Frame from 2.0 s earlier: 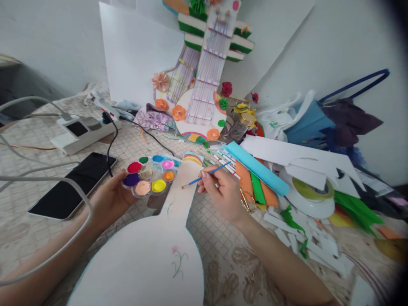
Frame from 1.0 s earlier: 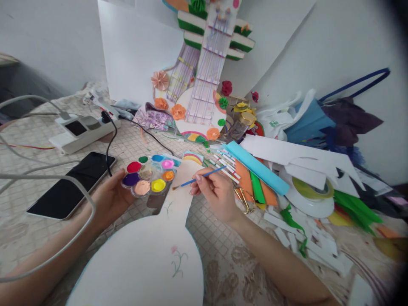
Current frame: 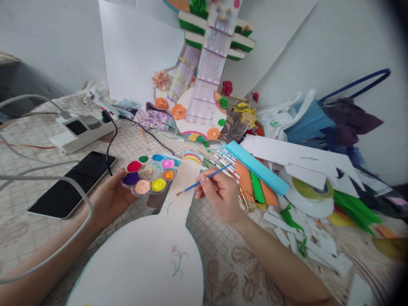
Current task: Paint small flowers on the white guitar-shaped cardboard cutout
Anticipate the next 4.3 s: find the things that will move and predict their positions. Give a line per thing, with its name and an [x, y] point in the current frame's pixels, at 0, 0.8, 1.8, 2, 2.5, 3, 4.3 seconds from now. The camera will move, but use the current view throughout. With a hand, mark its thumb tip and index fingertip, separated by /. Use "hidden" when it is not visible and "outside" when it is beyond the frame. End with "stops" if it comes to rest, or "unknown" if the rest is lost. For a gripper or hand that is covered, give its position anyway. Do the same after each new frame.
blue paintbrush: [205, 178] [211, 175] [201, 177] [214, 169] [209, 172] [204, 176] [209, 172]
right hand: [203, 176]/[202, 184] [205, 174]/[203, 182] [202, 172]/[200, 178] [209, 168]/[206, 174] [207, 168]/[204, 174] [205, 169]/[204, 177] [209, 164]/[208, 172]

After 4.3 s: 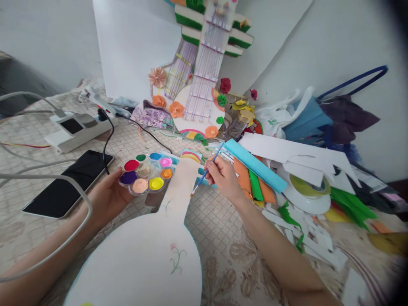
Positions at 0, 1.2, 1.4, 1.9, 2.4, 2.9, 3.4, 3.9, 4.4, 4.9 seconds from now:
blue paintbrush: [207, 170] [200, 176] [206, 172] [198, 181] [203, 174] [207, 172] [211, 167] [208, 168] [208, 167] [216, 159]
right hand: [206, 162]/[206, 170] [201, 166]/[201, 174] [205, 162]/[204, 171] [199, 169]/[199, 178] [201, 167]/[202, 175] [204, 163]/[203, 172] [210, 157]/[209, 166] [212, 156]/[211, 164] [211, 156]/[209, 165] [215, 155]/[212, 162]

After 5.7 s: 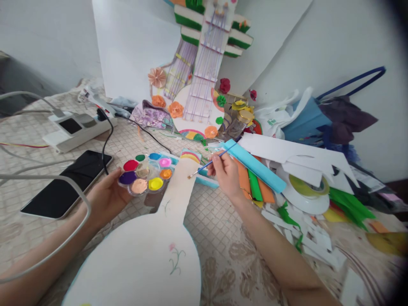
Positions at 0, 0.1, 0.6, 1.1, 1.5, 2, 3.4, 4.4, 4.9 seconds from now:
blue paintbrush: [212, 161] [217, 158] [205, 166] [214, 160] [214, 161] [203, 170] [224, 152] [205, 166] [202, 172]
clear paint palette with colorful wells: [146, 173] [146, 173] [146, 173] [146, 172] [145, 171] [143, 170] [141, 169] [133, 162] [132, 162]
left hand: [123, 171]/[132, 164] [124, 172]/[132, 165] [122, 172]/[132, 165] [123, 172]/[133, 165] [122, 171]/[128, 164] [119, 170]/[129, 161] [119, 169]/[126, 161] [106, 164]/[116, 158] [105, 163]/[117, 157]
right hand: [212, 156]/[210, 163] [215, 154]/[212, 161] [210, 158]/[206, 164] [211, 159]/[208, 164] [209, 161]/[206, 165] [203, 167]/[199, 171] [223, 149]/[219, 155] [212, 157]/[210, 162] [203, 164]/[202, 171]

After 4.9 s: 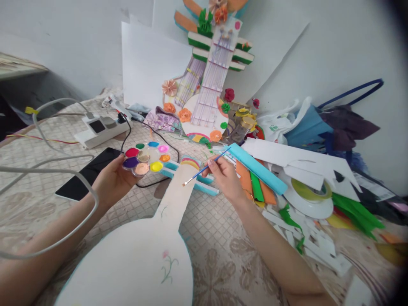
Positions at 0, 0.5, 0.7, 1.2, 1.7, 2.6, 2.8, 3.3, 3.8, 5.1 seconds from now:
blue paintbrush: [207, 167] [210, 164] [209, 165] [210, 165] [211, 165] [207, 167] [212, 167] [211, 171] [207, 173] [206, 177]
right hand: [208, 160]/[207, 167] [210, 160]/[208, 165] [210, 160]/[207, 165] [212, 157]/[209, 164] [212, 158]/[210, 165] [210, 160]/[208, 167] [212, 161]/[209, 169] [208, 169]/[205, 176] [206, 171]/[203, 179] [205, 174]/[202, 182]

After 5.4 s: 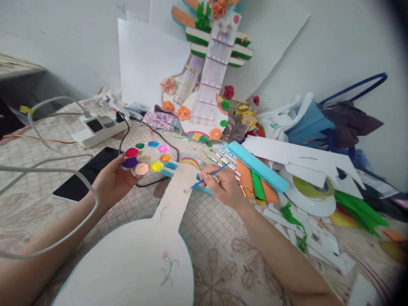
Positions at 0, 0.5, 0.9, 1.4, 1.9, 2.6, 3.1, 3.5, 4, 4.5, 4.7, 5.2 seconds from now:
blue paintbrush: [207, 177] [215, 171] [215, 169] [220, 165] [210, 166] [209, 167] [218, 163] [214, 165] [211, 163] [207, 165] [214, 163] [215, 160]
right hand: [205, 175]/[203, 183] [209, 170]/[205, 178] [212, 167]/[209, 174] [217, 162]/[213, 170] [207, 164]/[206, 169] [209, 164]/[206, 170] [215, 159]/[213, 166] [212, 159]/[210, 166] [212, 158]/[210, 163] [210, 161]/[206, 166] [213, 159]/[211, 165] [215, 157]/[212, 162]

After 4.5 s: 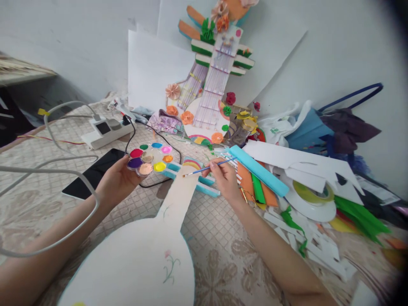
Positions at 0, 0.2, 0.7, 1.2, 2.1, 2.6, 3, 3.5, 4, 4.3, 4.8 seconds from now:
blue paintbrush: [209, 167] [216, 166] [217, 163] [208, 167] [209, 165] [217, 162] [224, 163] [224, 162] [225, 159] [228, 157] [222, 161]
right hand: [212, 163]/[208, 168] [215, 161]/[213, 167] [217, 159]/[213, 165] [213, 160]/[210, 164] [213, 160]/[210, 164] [217, 158]/[214, 163] [224, 158]/[221, 162] [225, 157]/[222, 162] [226, 154]/[222, 160] [228, 154]/[225, 158] [223, 156]/[220, 162]

